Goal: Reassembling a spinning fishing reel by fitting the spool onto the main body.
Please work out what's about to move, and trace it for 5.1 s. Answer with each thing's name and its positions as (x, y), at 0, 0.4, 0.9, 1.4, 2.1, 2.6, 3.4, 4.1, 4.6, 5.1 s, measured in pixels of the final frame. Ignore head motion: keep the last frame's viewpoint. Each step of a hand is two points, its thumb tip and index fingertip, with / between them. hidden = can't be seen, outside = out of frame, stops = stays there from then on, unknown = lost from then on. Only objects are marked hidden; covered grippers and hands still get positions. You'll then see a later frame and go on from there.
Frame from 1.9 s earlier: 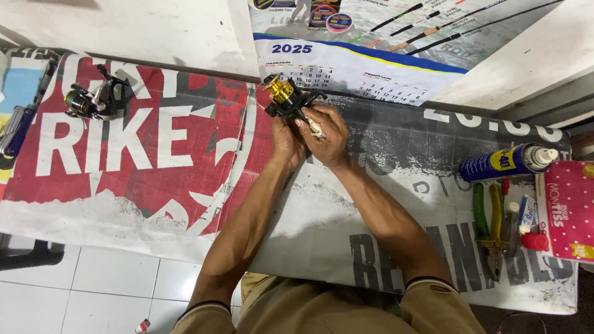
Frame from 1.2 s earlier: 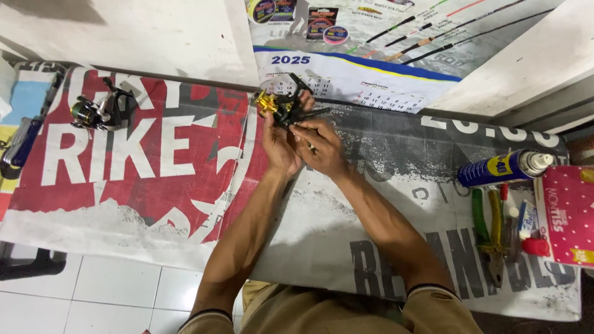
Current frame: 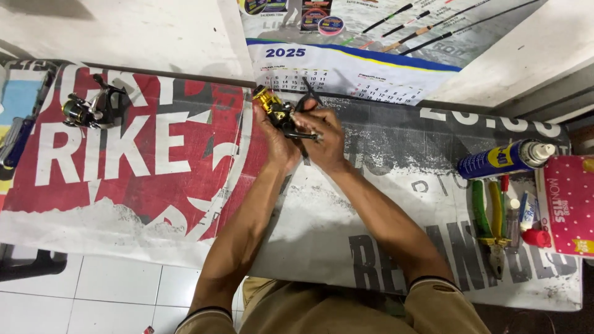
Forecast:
black and gold spinning reel: (280, 110) (277, 110) (279, 113) (281, 116) (284, 115) (295, 115) (286, 118) (353, 104) (316, 123) (318, 130)
crumpled stained tissue: (315, 135) (313, 128) hidden hidden (332, 98) (337, 105) (347, 117) hidden hidden hidden
left hand: (252, 101)/(293, 103) (243, 107)/(284, 96) (251, 109)/(291, 97) (249, 108)/(288, 98) (256, 109)/(294, 101) (281, 110)/(298, 105) (263, 114)/(302, 110) (320, 167)/(313, 133) (305, 172)/(309, 166) (276, 141)/(283, 156)
right hand: (298, 125)/(296, 115) (304, 117)/(301, 107) (301, 123)/(295, 116) (300, 124)/(294, 118) (332, 96)/(327, 84) (312, 100)/(300, 93) (328, 105)/(317, 85) (327, 133)/(320, 134) (334, 141)/(320, 155) (334, 164)/(318, 178)

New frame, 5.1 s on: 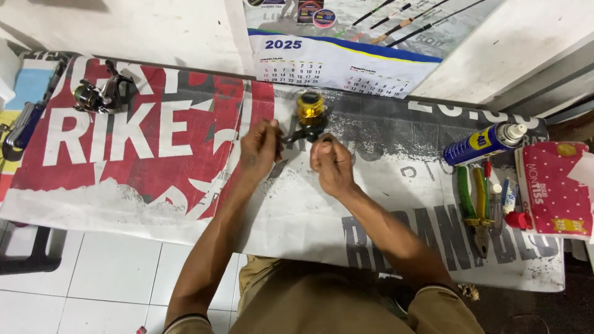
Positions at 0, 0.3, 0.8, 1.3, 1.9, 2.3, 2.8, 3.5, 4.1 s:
black and gold spinning reel: (312, 113) (324, 107) (329, 105) (335, 105) (332, 103) (312, 114) (280, 109) (293, 112) (288, 116)
left hand: (273, 123)/(280, 138) (298, 147)/(295, 157) (296, 147)/(304, 158) (293, 136)/(295, 137) (306, 131)/(310, 127) (289, 115)/(309, 109) (270, 101)/(293, 103) (315, 123)/(283, 99) (305, 128)/(276, 100)
right hand: (326, 144)/(312, 159) (332, 141)/(319, 155) (338, 139)/(325, 155) (344, 143)/(331, 159) (345, 133)/(332, 153) (347, 121)/(334, 145) (348, 103)/(340, 107) (312, 132)/(303, 121) (320, 123)/(309, 120)

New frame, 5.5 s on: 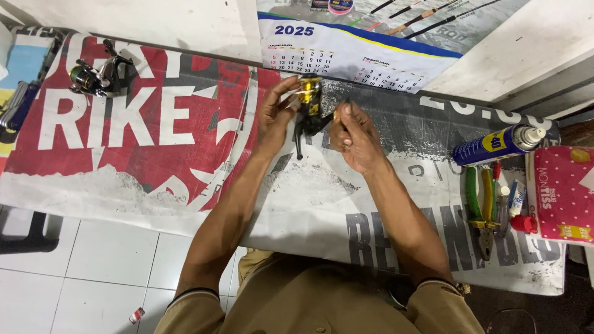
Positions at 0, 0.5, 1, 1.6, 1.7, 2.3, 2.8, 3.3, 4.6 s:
black and gold spinning reel: (311, 104) (351, 83) (324, 98) (343, 85) (339, 87) (328, 97) (345, 84) (347, 84) (338, 92)
left hand: (298, 112)/(294, 80) (328, 139)/(324, 113) (294, 103)/(299, 100) (305, 127)/(307, 144) (310, 133)/(304, 144) (290, 101)/(293, 104) (301, 124)/(304, 140) (253, 120)/(250, 107) (217, 123)/(206, 86)
right hand: (348, 107)/(338, 122) (381, 101)/(360, 118) (344, 117)/(333, 137) (349, 120)/(337, 136) (346, 121)/(335, 137) (335, 135)/(325, 151) (346, 124)/(334, 138) (349, 121)/(336, 136) (340, 127)/(330, 143)

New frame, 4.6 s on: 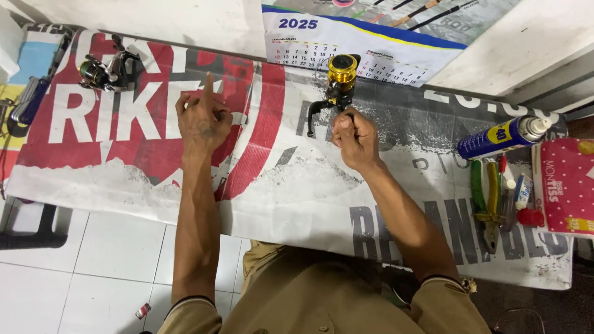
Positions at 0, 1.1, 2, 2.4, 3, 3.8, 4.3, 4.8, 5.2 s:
black and gold spinning reel: (341, 82) (317, 93) (255, 80) (248, 81) (270, 89) (303, 108) (342, 99) (330, 113) (352, 100)
left hand: (221, 115)/(210, 77) (313, 103)/(320, 98) (252, 85)/(270, 82) (238, 86)/(259, 81) (262, 101)/(271, 82) (265, 98)/(276, 94) (319, 139)/(323, 124) (292, 105)/(293, 114) (315, 131)/(302, 149)
right hand: (343, 117)/(333, 133) (332, 131)/(328, 109) (321, 135)/(341, 105) (268, 193)/(269, 154) (323, 150)/(308, 136) (314, 130)/(304, 139) (357, 119)/(340, 132) (347, 136)/(334, 150) (370, 125)/(351, 139)

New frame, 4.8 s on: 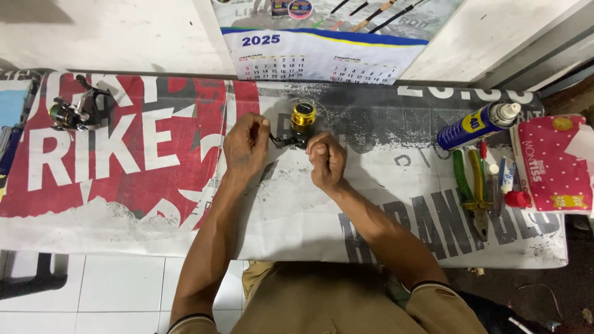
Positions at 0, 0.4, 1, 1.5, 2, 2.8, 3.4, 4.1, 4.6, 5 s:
black and gold spinning reel: (302, 124) (321, 109) (316, 118) (302, 124) (314, 114) (312, 114) (318, 110) (325, 107) (321, 108) (315, 114)
left hand: (263, 121)/(266, 129) (290, 143)/(280, 162) (274, 128)/(270, 144) (272, 124)/(263, 144) (290, 135)/(289, 126) (298, 152)/(297, 147) (290, 140)/(289, 157) (301, 162)/(291, 161) (289, 151)/(281, 152) (276, 137)/(280, 129)
right hand: (321, 145)/(311, 159) (342, 131)/(326, 146) (335, 143)/(321, 159) (316, 151)/(308, 166) (331, 140)/(318, 155) (333, 130)/(320, 147) (337, 133)/(324, 151) (347, 135)/(331, 149) (345, 135)/(328, 149) (334, 139)/(323, 155)

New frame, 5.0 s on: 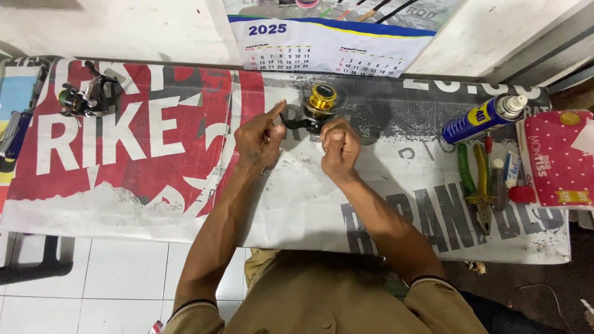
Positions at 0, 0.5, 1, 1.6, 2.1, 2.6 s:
left hand: (280, 128)/(283, 121) (282, 135)/(286, 132) (283, 135)/(293, 125) (279, 135)/(287, 139) (299, 144)/(288, 146) (281, 119)/(279, 130)

